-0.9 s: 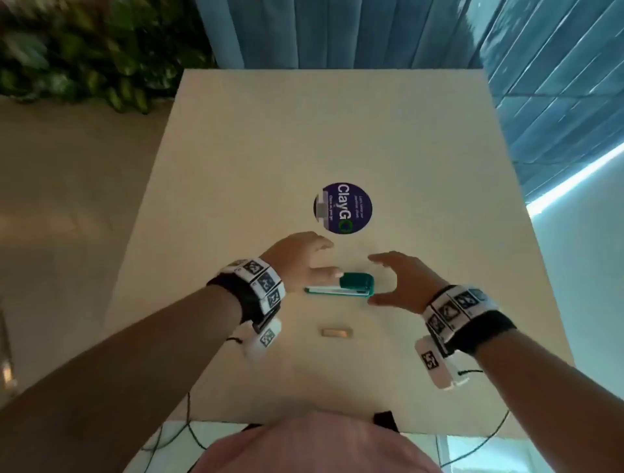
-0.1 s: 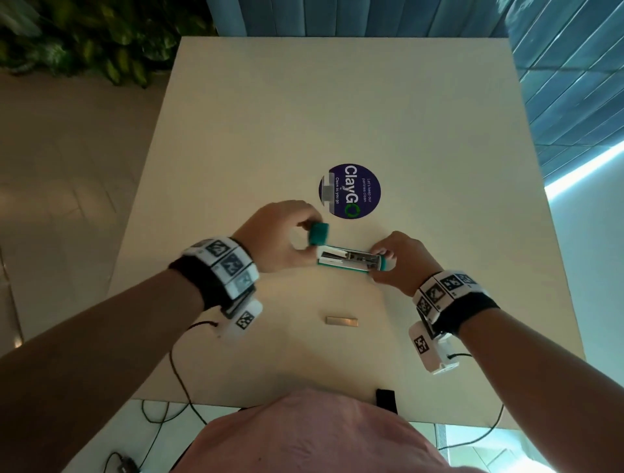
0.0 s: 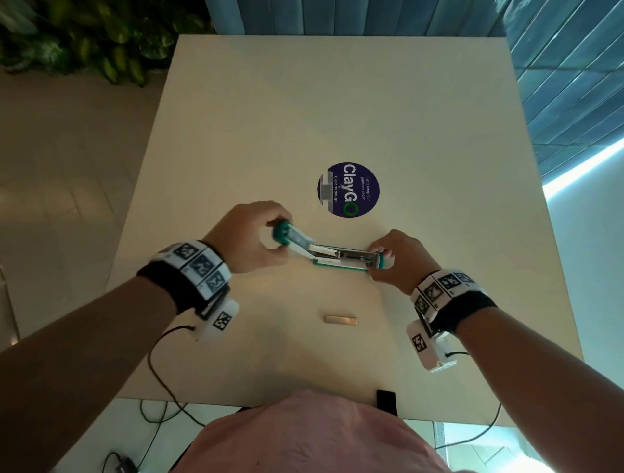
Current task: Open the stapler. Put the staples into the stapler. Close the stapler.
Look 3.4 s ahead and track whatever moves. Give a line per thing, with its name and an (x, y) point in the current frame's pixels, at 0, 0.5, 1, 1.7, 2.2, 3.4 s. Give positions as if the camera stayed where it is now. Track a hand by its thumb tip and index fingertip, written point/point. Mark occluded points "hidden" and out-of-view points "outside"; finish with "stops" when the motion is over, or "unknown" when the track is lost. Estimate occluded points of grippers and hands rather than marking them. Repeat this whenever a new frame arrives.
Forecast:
teal and white stapler: (338, 256) (328, 260) (328, 259) (325, 258) (324, 258) (359, 257)
strip of staples: (340, 319) (340, 319) (342, 312) (361, 257) (360, 256) hidden
left hand: (286, 251)/(290, 231) (261, 266)/(267, 252) (260, 267)/(267, 253) (260, 266)/(268, 252) (260, 267)/(267, 252) (357, 267)/(366, 249)
right hand: (370, 274)/(366, 256) (368, 273)/(372, 248) (343, 313)/(339, 310) (353, 257)/(350, 255) (351, 256)/(347, 258) (369, 272)/(366, 257)

